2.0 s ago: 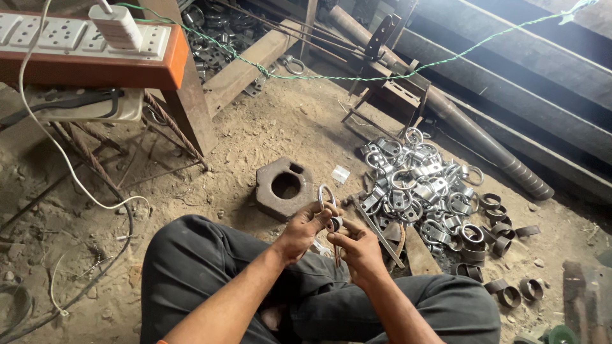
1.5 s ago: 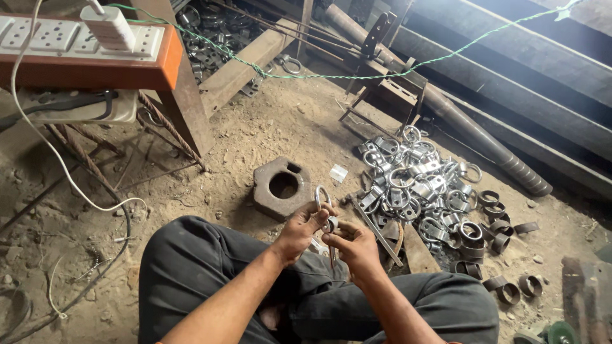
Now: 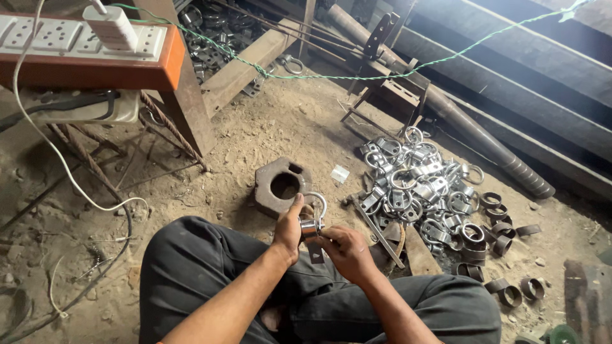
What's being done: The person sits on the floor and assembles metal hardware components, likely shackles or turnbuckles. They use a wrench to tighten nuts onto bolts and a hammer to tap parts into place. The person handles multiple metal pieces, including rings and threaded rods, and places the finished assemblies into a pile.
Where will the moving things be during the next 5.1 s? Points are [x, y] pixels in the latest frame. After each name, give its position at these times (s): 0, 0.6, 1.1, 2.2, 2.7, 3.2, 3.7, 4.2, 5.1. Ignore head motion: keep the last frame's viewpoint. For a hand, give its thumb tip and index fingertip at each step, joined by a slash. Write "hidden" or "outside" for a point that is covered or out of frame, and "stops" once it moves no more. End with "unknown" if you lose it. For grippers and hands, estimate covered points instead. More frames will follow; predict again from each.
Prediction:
steel shackle with strap bracket: [312, 226] [309, 225] [310, 225] [312, 226] [313, 228] [314, 229] [314, 228] [313, 225] [292, 199]
left hand: [297, 196]/[308, 211] [296, 195]/[302, 213] [297, 195]/[304, 215] [301, 197]/[306, 217] [303, 199]/[307, 218] [303, 198]/[308, 218] [304, 199]/[307, 218] [306, 196]/[311, 216] [271, 172]/[284, 187]
right hand: [318, 241]/[316, 237] [336, 229]/[337, 221] [331, 233]/[330, 221] [327, 238]/[333, 216] [331, 229]/[332, 219] [335, 227]/[331, 239] [329, 231]/[328, 241] [328, 230]/[325, 237] [310, 241]/[315, 239]

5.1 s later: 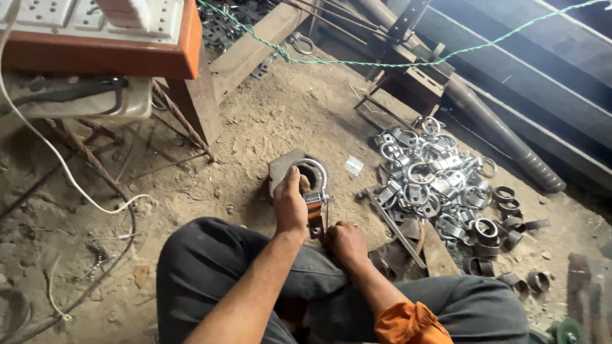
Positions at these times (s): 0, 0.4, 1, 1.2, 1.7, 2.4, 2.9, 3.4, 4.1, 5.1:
steel shackle with strap bracket: [314, 198] [314, 196] [320, 206] [329, 217] [333, 225] [329, 225] [336, 220] [331, 235] [327, 218] [331, 229]
small open-end wrench: hidden hidden [371, 224] [366, 233] [359, 241] [360, 242] [338, 251] [359, 249] hidden [360, 243]
left hand: [291, 168]/[305, 185] [292, 167]/[307, 184] [305, 172]/[314, 189] [322, 186]/[327, 199] [332, 193]/[336, 207] [322, 189]/[328, 205] [324, 189]/[329, 204] [330, 201]/[334, 214] [315, 184]/[324, 201] [331, 193]/[335, 210]
right hand: [324, 237]/[329, 234] [323, 240]/[330, 235] [375, 233]/[371, 223] [367, 238]/[365, 227] [359, 243]/[355, 240] [361, 245]/[366, 250] [348, 249]/[343, 271] [361, 252]/[371, 262] [360, 245]/[363, 261] [360, 244]/[372, 255]

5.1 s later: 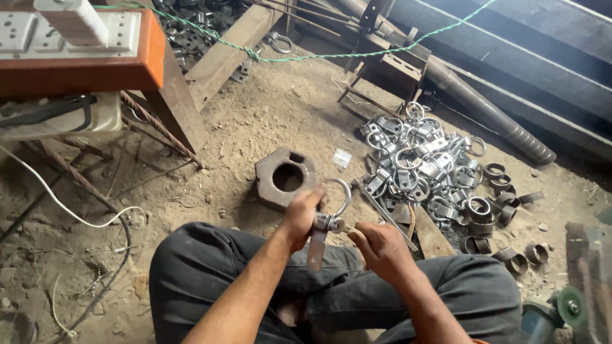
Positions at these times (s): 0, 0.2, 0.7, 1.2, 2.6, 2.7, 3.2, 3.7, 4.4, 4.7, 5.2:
steel shackle with strap bracket: [323, 221] [325, 224] [321, 206] [323, 214] [324, 211] [324, 211] [318, 217] [319, 225] [318, 210] [318, 216] [321, 228]
small open-end wrench: [352, 231] [352, 232] [347, 230] [343, 232] [348, 229] [348, 228] [340, 234] [352, 230] [326, 259] [361, 232] [348, 233]
left hand: [320, 185]/[325, 201] [327, 189]/[330, 205] [306, 177]/[315, 194] [314, 180]/[320, 199] [308, 177]/[318, 195] [306, 176]/[317, 193] [298, 169]/[320, 182] [308, 173]/[321, 192] [299, 165]/[306, 185] [303, 167]/[322, 182] [308, 177]/[324, 196]
right hand: [351, 232]/[365, 242] [350, 233]/[360, 244] [349, 231]/[351, 257] [345, 233]/[350, 253] [326, 243]/[326, 237] [327, 241]/[327, 237] [323, 250]/[323, 244] [348, 235]/[351, 227] [327, 258]/[333, 272] [358, 236]/[367, 253] [343, 239]/[362, 239]

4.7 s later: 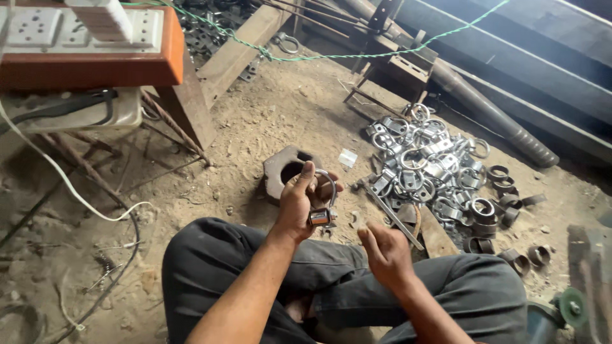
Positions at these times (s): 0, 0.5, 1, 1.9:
small open-end wrench: [362, 227] [351, 229] [350, 235] [342, 242]
left hand: [306, 164]/[324, 179] [311, 173]/[327, 192] [311, 174]/[315, 195] [320, 178]/[330, 195]
right hand: [360, 231]/[369, 248] [346, 234]/[364, 234] [348, 236]/[360, 249] [344, 237]/[347, 263]

